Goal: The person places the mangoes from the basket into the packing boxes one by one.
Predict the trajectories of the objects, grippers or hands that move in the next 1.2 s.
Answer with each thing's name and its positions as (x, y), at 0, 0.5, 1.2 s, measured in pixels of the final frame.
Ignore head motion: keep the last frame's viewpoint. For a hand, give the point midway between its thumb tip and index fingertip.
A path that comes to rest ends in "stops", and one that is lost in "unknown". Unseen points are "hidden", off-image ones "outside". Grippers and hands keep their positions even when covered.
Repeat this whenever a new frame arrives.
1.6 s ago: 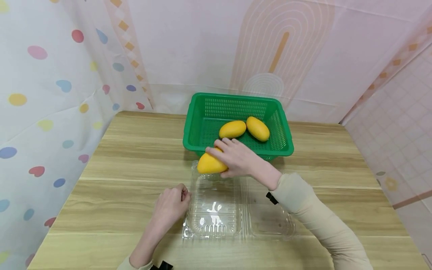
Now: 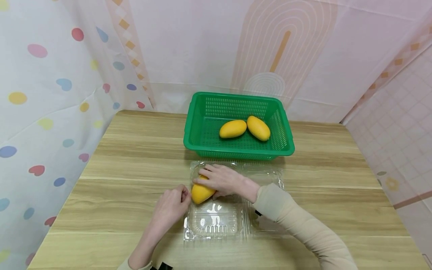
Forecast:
right hand: (194, 189) (196, 185) (226, 127)

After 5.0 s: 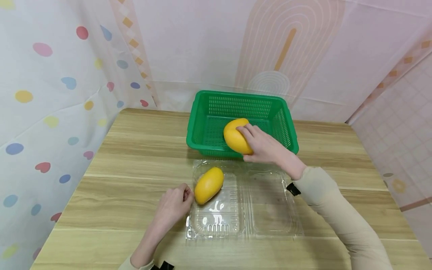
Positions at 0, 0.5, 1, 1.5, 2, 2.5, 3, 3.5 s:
yellow mango: hidden (227, 170) (223, 185) (225, 190) (226, 191) (229, 200) (228, 205) (228, 205)

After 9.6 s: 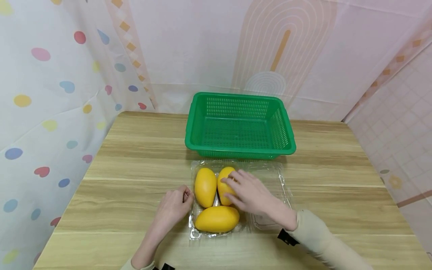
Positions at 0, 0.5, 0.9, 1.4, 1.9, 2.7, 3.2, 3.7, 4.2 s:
clear plastic clamshell box: (242, 199) (243, 199) (243, 198) (243, 199) (244, 199) (246, 198) (244, 196) (236, 195) (225, 195)
right hand: (214, 187) (262, 171) (274, 182) (278, 191) (284, 192) (288, 184) (279, 174) (264, 165) (240, 179)

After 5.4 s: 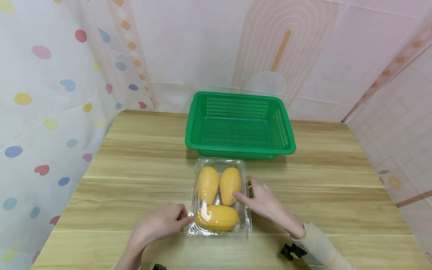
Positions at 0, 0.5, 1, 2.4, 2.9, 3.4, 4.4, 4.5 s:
left hand: (181, 221) (180, 230) (183, 232) (185, 229) (186, 230) (187, 229) (190, 227) (190, 227)

